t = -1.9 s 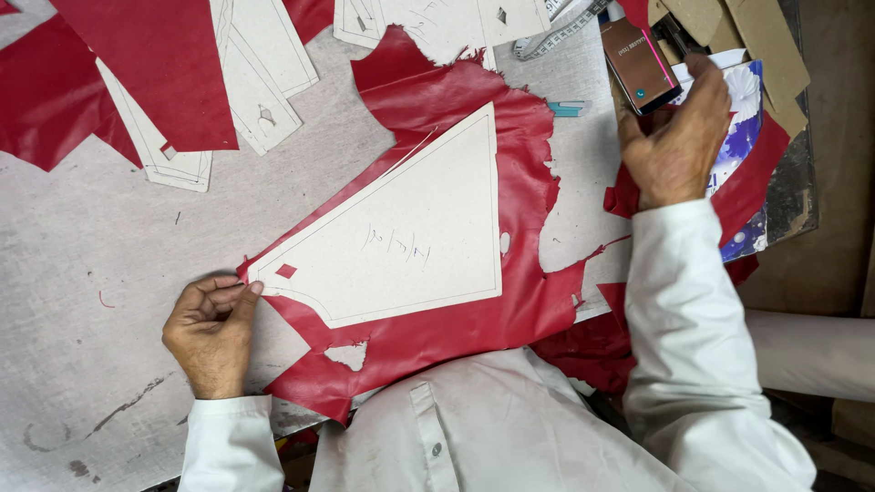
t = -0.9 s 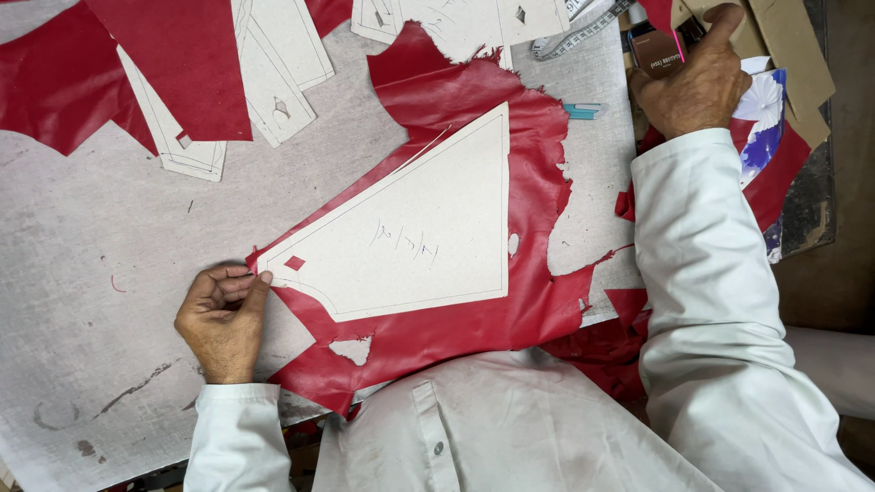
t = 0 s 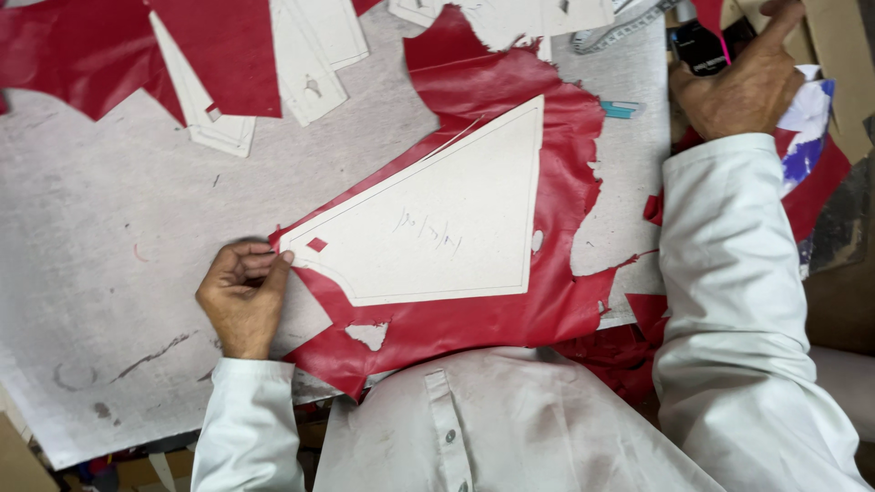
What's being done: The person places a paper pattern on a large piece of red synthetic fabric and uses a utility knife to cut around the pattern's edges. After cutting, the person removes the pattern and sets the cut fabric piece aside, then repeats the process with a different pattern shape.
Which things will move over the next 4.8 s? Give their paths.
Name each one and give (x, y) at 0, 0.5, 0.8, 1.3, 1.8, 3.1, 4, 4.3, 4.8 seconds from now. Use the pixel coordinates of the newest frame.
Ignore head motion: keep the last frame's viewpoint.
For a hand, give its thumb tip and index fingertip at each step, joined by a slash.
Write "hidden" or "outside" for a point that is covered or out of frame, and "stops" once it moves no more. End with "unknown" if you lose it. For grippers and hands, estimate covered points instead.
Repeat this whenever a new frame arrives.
smartphone: (701, 45) (717, 106) stops
left hand: (286, 254)/(268, 246) (292, 252)/(264, 235) (291, 264)/(243, 229) (293, 262)/(275, 239) (292, 263)/(277, 239) (294, 255)/(225, 224) (384, 252)/(379, 228) (490, 282)/(503, 216) (522, 298)/(509, 222)
right hand: (692, 67)/(776, 2) (501, 261)/(528, 223) (495, 296)/(518, 248) (506, 292)/(539, 258) (515, 290)/(534, 267) (516, 287)/(528, 266) (564, 231)/(609, 199) (565, 212)/(580, 203) (542, 248)/(575, 206)

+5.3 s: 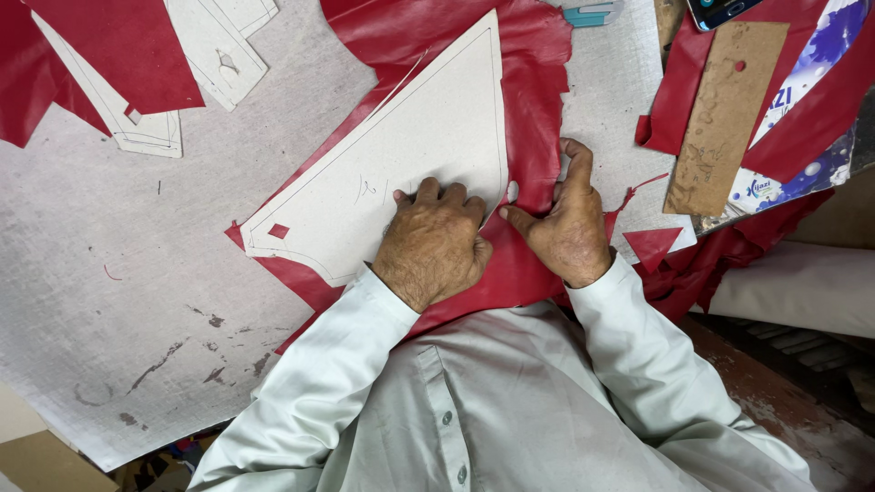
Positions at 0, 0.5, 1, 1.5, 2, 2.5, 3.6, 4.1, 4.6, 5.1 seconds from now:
large white paper pattern with handwriting: (399, 172) (400, 172) (400, 170) (400, 172) (399, 174) (396, 178) (384, 181) stops
left hand: (479, 245)/(470, 214) (477, 246)/(476, 200) (488, 260)/(489, 203) (493, 230)/(501, 181) (491, 230)/(509, 177) (491, 227)/(504, 153) (479, 208)/(481, 105) (475, 205)/(479, 104) (485, 198)/(480, 104) (484, 206)/(486, 96)
right hand: (505, 211)/(560, 143) (504, 201)/(563, 125) (513, 199)/(558, 137) (513, 196)/(553, 138) (531, 229)/(577, 162) (548, 135)/(604, 70) outside unknown

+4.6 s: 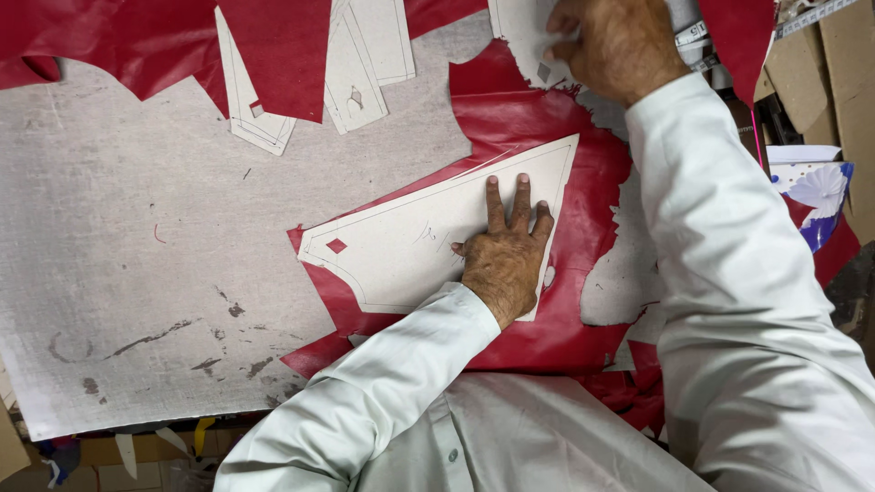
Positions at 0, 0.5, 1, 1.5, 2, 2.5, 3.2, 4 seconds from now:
large white paper pattern with handwriting: (444, 235) (443, 236) (451, 239) (448, 238) (454, 231) (466, 235) (460, 237) (459, 239)
left hand: (523, 280)/(542, 204) (520, 286)/(549, 199) (525, 296)/(549, 202) (523, 292)/(545, 199) (468, 303)/(455, 240) (367, 289)/(336, 264) (369, 293)/(336, 258) (319, 270)/(286, 226)

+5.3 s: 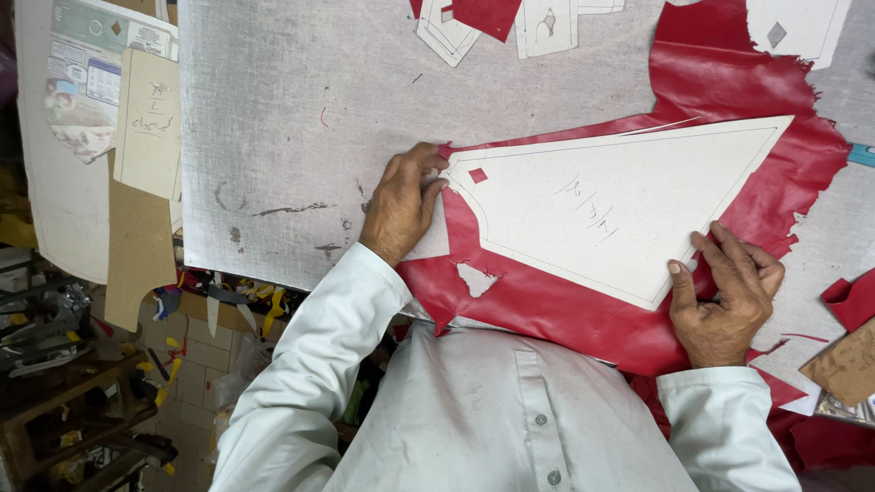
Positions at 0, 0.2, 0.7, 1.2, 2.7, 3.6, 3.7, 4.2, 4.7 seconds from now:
left hand: (445, 182)/(433, 147) (445, 184)/(441, 157) (446, 184)/(438, 158) (429, 182)/(457, 152) (684, 302)/(645, 207) (666, 292)/(650, 212) (664, 293)/(649, 212) (668, 291)/(648, 214) (653, 291)/(683, 217)
right hand: (666, 267)/(694, 248) (668, 266)/(694, 248) (667, 268)/(694, 248) (677, 264)/(727, 236) (690, 268)/(796, 234) (663, 285)/(797, 252) (658, 285)/(800, 253) (671, 275)/(801, 246) (680, 274)/(800, 251)

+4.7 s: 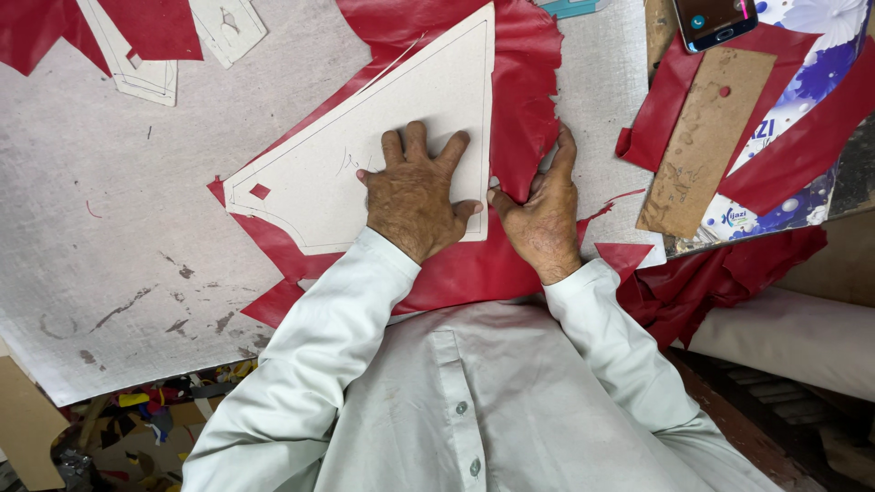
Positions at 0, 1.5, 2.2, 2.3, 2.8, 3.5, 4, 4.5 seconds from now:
large white paper pattern with handwriting: (384, 153) (374, 158) (383, 145) (386, 144) (404, 146) (395, 143) (393, 160) (381, 160)
teal utility knife: (570, 7) outside outside outside (235, 169) (236, 110) (264, 146) hidden
left hand: (474, 216)/(463, 136) (472, 217)/(430, 61) (474, 185)/(430, 60) (475, 175)/(427, 60) (486, 149)/(478, 94) (476, 149)/(445, 77) (480, 146)/(457, 98) (475, 188)/(443, 109)
right hand: (493, 188)/(559, 119) outside outside outside (255, 160)/(228, 176) (253, 102)/(227, 110) (280, 139)/(262, 147) (382, 91)/(356, 90)

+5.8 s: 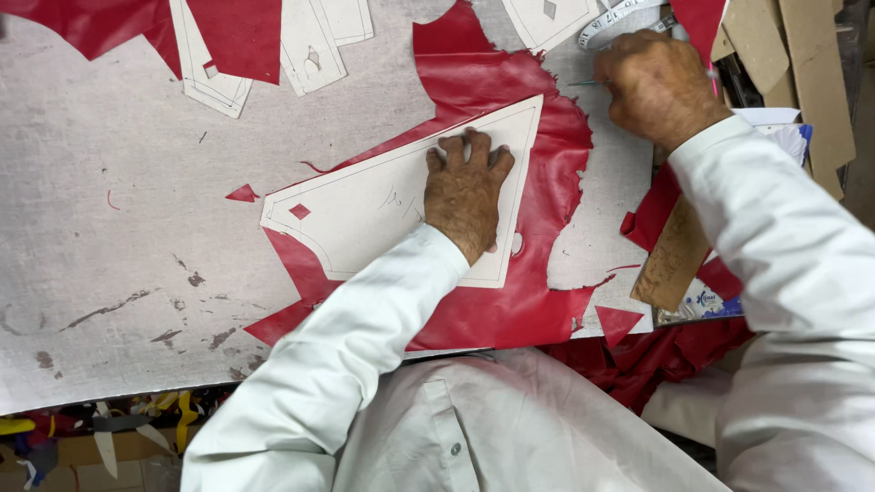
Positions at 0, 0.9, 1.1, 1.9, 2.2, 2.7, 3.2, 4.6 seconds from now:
teal utility knife: hidden (536, 139) (529, 182) (497, 324) (498, 337) (393, 305) (305, 233) (352, 294)
left hand: (485, 248)/(506, 142) (487, 236)/(524, 100) (487, 234)/(523, 101) (485, 234)/(520, 101) (478, 231)/(510, 122) (292, 205)/(326, 205) (289, 197)/(326, 194) (336, 252)/(342, 181)
right hand: (614, 85)/(597, 75) (527, 131)/(538, 107) (521, 181)/(532, 157) (494, 318)/(502, 297) (494, 329)/(502, 308) (399, 320)/(384, 290) (305, 244)/(268, 222) (358, 304)/(340, 285)

